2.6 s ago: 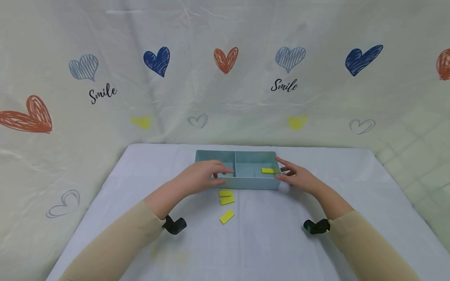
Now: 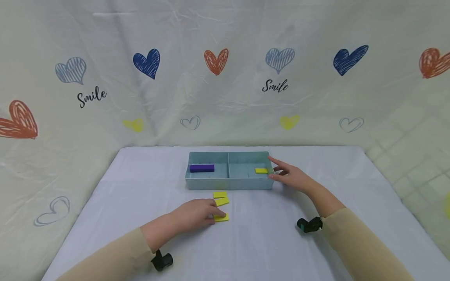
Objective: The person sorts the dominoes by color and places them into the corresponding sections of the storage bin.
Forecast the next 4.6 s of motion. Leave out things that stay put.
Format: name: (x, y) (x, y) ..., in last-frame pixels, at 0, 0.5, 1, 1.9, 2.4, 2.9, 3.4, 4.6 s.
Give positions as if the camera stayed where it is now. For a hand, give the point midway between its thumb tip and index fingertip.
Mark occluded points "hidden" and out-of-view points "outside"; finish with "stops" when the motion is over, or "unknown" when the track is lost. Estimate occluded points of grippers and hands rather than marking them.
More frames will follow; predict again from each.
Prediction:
yellow domino: (221, 218) (223, 206) (229, 187) (251, 167) (251, 168) stops
left hand: (226, 222) (226, 210) (231, 192) (256, 171) stops

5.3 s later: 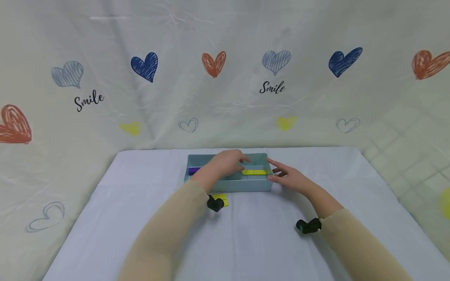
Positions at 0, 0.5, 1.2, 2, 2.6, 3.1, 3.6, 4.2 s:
yellow domino: (224, 203) (224, 203) (224, 203) (224, 203) (222, 204) (222, 205) (224, 206) (231, 191)
left hand: (253, 167) (248, 171) (224, 189) (223, 204) (226, 206) (226, 207) (227, 208) (235, 195)

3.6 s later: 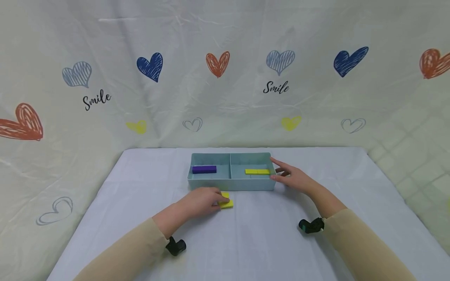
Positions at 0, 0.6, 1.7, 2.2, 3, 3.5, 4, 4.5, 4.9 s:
yellow domino: (226, 205) (234, 190) (257, 164) (261, 166) (264, 169) stops
left hand: (230, 206) (238, 194) (262, 167) (266, 168) stops

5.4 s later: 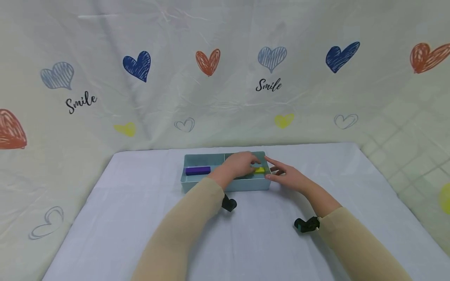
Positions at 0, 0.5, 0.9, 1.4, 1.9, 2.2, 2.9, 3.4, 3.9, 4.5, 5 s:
left hand: (264, 168) (260, 165) (247, 168) (224, 182) (217, 193) (219, 200) (220, 200) (222, 202) (223, 204) (225, 205) (227, 201)

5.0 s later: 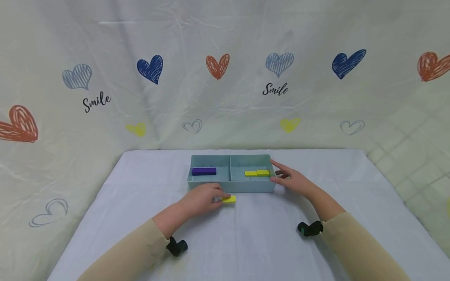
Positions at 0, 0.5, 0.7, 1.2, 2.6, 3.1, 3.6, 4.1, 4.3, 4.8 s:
yellow domino: (229, 199) (235, 185) (236, 175) (243, 166) (252, 170) stops
left hand: (232, 201) (237, 188) (239, 179) (246, 170) (255, 171) stops

